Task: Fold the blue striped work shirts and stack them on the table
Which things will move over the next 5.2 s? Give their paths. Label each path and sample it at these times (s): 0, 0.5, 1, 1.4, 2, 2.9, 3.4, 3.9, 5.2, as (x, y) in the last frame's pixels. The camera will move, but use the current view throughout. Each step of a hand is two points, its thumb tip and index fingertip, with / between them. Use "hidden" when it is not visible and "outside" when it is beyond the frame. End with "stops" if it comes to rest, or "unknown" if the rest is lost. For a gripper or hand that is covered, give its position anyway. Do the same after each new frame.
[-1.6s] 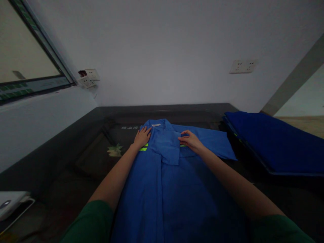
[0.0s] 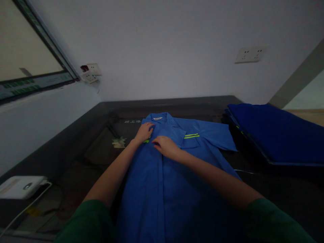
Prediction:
blue work shirt with neon stripes: (172, 174) (171, 175) (172, 174) (170, 168) (170, 168) (169, 168) (169, 168) (169, 169) (175, 184)
left hand: (153, 129)/(155, 125) (152, 132)/(154, 127) (152, 131)/(152, 126) (148, 124)/(148, 119) (146, 121)/(146, 121) (147, 120)/(146, 120) (151, 124)/(152, 120) (156, 127)/(150, 121) (155, 155)/(157, 146)
right hand: (155, 146)/(152, 144) (152, 150)/(150, 142) (155, 147)/(154, 143) (155, 147)/(154, 144) (155, 146)/(153, 144) (155, 147)/(151, 143) (157, 145)/(153, 144) (156, 146)/(153, 138) (175, 155)/(169, 152)

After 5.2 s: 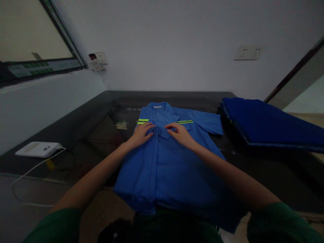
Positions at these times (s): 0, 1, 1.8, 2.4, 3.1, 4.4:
blue work shirt with neon stripes: (167, 155) (175, 161) (171, 158) (163, 157) (158, 155) (157, 151)
left hand: (152, 133)/(155, 126) (157, 132)/(158, 125) (218, 121)/(219, 122) (155, 104)/(156, 101) (145, 125)/(147, 119) (152, 128)/(154, 127)
right hand: (169, 131)/(164, 129) (237, 222)/(232, 206) (222, 224)/(216, 194) (180, 238)/(165, 208) (166, 235)/(150, 217) (160, 128)/(158, 124)

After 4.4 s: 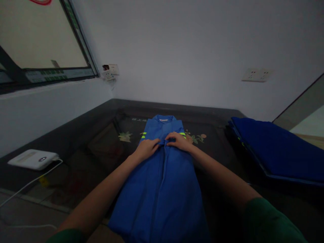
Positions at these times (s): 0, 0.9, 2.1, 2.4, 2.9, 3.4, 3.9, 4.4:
blue work shirt with neon stripes: (162, 172) (161, 172) (162, 168) (162, 166) (162, 163) (164, 161) (164, 164) (163, 165)
left hand: (158, 145)/(159, 143) (151, 130)/(150, 129) (162, 152)/(165, 150) (164, 154)/(168, 149) (165, 157)/(172, 152) (166, 158)/(171, 149) (163, 152)/(166, 144) (162, 156)/(162, 145)
right hand: (167, 145)/(165, 141) (162, 144)/(163, 144) (162, 144)/(163, 144) (171, 131)/(170, 131) (183, 123)/(182, 121) (178, 125)/(180, 120) (175, 130)/(175, 126) (161, 142)/(160, 135)

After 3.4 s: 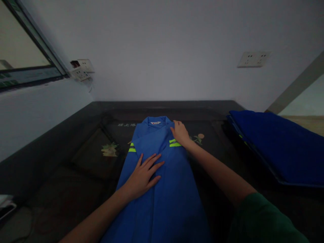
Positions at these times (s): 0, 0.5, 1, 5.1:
left hand: (159, 177)/(165, 164) (155, 169)/(159, 158) (155, 173)/(155, 157) unknown
right hand: (172, 128)/(173, 122) (169, 136)/(168, 131) (153, 154)/(150, 146) unknown

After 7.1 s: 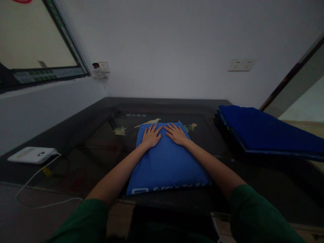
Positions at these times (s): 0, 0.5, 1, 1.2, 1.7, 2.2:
left hand: (162, 134)/(162, 126) (148, 135)/(144, 127) (160, 151)/(160, 142) (152, 150)/(152, 141) (168, 172)/(170, 159) (154, 178)/(156, 163)
right hand: (166, 133)/(163, 127) (180, 131)/(181, 124) (170, 151)/(171, 140) (181, 148)/(182, 139) (171, 170)/(169, 157) (189, 175)/(188, 159)

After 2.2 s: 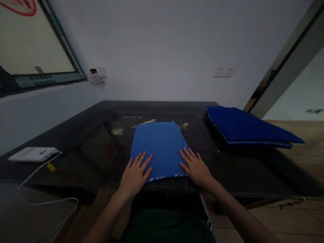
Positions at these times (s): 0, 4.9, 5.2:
blue work shirt with neon stripes: (160, 150) (245, 121) (246, 121)
left hand: (150, 169)/(152, 157) (226, 110)/(221, 108) (228, 121)/(223, 113)
right hand: (181, 164)/(180, 152) (285, 122)/(281, 121) (282, 126)/(278, 123)

